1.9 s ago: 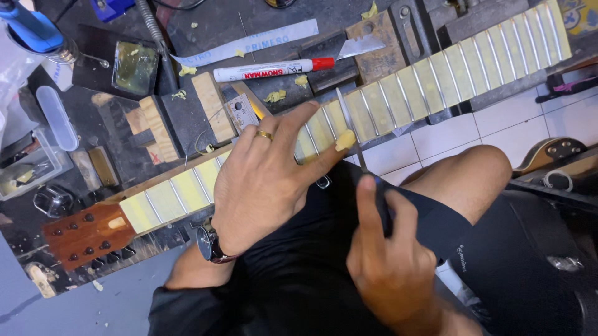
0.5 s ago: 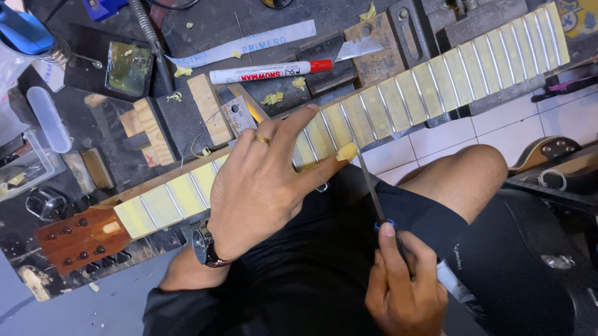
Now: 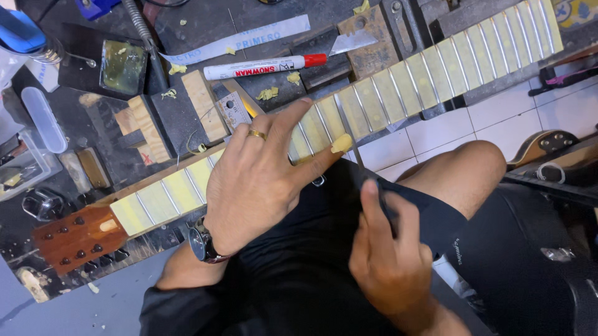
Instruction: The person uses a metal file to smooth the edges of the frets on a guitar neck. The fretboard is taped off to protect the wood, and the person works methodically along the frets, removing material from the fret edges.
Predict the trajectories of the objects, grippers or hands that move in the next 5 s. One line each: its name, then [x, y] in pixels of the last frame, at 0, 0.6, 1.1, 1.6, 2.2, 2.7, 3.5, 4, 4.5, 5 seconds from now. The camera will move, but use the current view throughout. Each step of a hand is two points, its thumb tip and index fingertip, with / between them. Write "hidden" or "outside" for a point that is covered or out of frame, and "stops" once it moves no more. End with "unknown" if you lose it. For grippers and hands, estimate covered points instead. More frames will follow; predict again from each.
metal file with black and blue handle: [362, 170] [358, 163] [357, 164] [369, 193] [348, 141] [412, 198] [355, 158] [364, 171] [409, 154] [426, 183]
left hand: [294, 151]/[332, 146] [291, 154]/[330, 139] [295, 157]/[326, 133] [292, 158]/[328, 139] [297, 161]/[329, 137] [310, 151]/[319, 135] [301, 150]/[329, 139] [289, 154]/[332, 133] [306, 147]/[324, 134] [336, 154]/[323, 101]
right hand: [367, 217]/[370, 192] [365, 218]/[364, 182] [370, 221]/[362, 181] [383, 240]/[370, 204] [361, 203]/[358, 159] [413, 248]/[430, 216] [372, 210]/[359, 176] [375, 224]/[376, 184] [415, 209]/[424, 165] [439, 229]/[449, 190]

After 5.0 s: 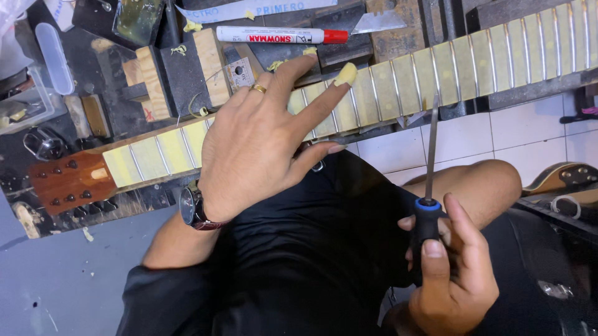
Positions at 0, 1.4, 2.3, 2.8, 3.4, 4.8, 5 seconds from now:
metal file with black and blue handle: [429, 187] [367, 137] [374, 185] [386, 133] [440, 160] [408, 147] [408, 148]
left hand: [339, 141]/[334, 81] [325, 123]/[340, 125] [312, 119]/[340, 123] [308, 125]/[340, 117] [303, 123]/[331, 112] [302, 131]/[335, 116] [301, 132]/[336, 115]
right hand: [434, 238]/[453, 199] [383, 188]/[382, 151] [393, 231]/[388, 194] [408, 185]/[407, 141] [445, 207]/[458, 171] [416, 193]/[428, 156] [416, 195]/[427, 157]

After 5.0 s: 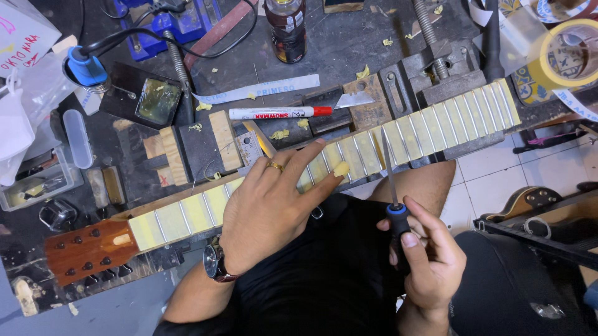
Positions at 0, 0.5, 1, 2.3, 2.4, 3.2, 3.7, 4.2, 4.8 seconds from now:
metal file with black and blue handle: [393, 195] [394, 197] [394, 197] [396, 200] [396, 200] [401, 206] [411, 220] [403, 217] [409, 190]
left hand: [306, 189]/[335, 175] [302, 194]/[335, 176] [314, 192]/[334, 171] [328, 185]/[302, 158] [329, 185]/[303, 157] [329, 185]/[304, 158] [330, 188]/[305, 152] [332, 189]/[325, 153] [327, 187]/[337, 160]
right hand: [406, 234]/[409, 201] [407, 237]/[410, 203] [407, 236]/[409, 203] [409, 240]/[412, 207] [410, 240]/[412, 208] [414, 246]/[417, 212] [427, 261]/[428, 225] [421, 256]/[419, 220] [421, 235]/[424, 199]

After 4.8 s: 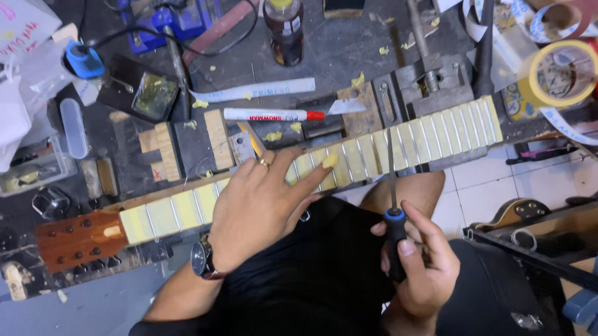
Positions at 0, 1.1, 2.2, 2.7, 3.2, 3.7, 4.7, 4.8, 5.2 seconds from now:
metal file with black and blue handle: [393, 200] [381, 214] [363, 249] [364, 247] [350, 244] [340, 245] [337, 232] [327, 191] [330, 206]
left hand: [315, 193]/[325, 168] [315, 187]/[325, 170] [327, 192]/[304, 152] [319, 206]/[293, 148] [289, 208]/[302, 185] [287, 204]/[308, 189] [280, 195]/[310, 188] stops
right hand: [402, 244]/[407, 209] [388, 254]/[396, 216] [367, 299]/[382, 252] [364, 297]/[382, 254] [357, 292]/[368, 252] [349, 290]/[357, 254] [344, 266]/[346, 241] [337, 238]/[337, 208] [343, 251]/[344, 219]

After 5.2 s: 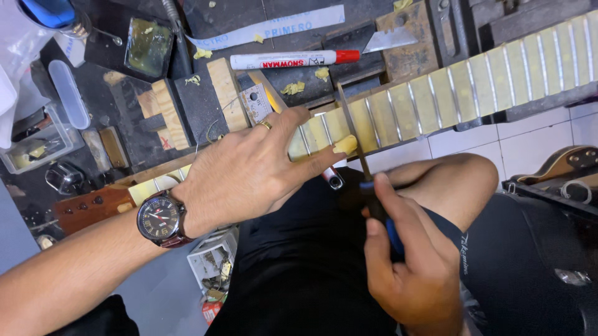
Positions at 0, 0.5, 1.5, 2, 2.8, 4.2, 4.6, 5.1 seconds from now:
metal file with black and blue handle: [365, 168] [361, 153] [367, 174] [373, 200] [376, 220] [370, 185] [370, 176] [376, 183]
right hand: [382, 222]/[383, 184] [381, 214]/[384, 168] [386, 232]/[388, 184] [388, 251]/[388, 207] [383, 261]/[390, 231] [381, 235]/[384, 194] [385, 234]/[387, 190] [388, 232]/[394, 192]

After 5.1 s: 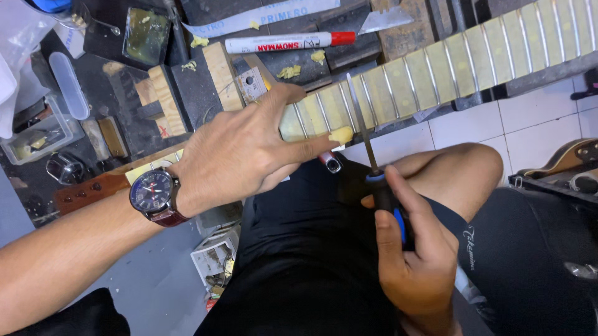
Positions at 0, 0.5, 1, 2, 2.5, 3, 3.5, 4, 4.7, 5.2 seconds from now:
metal file with black and blue handle: [372, 160] [364, 154] [373, 189] [364, 171] [374, 185] [361, 147] [369, 175] [376, 177] [363, 141] [363, 156]
right hand: [385, 209]/[391, 169] [374, 206]/[380, 176] [383, 235]/[391, 203] [374, 215]/[380, 182] [394, 224]/[396, 185] [382, 201]/[384, 156] [386, 226]/[386, 184] [396, 229]/[398, 188] [381, 196]/[379, 157] [379, 211]/[380, 174]

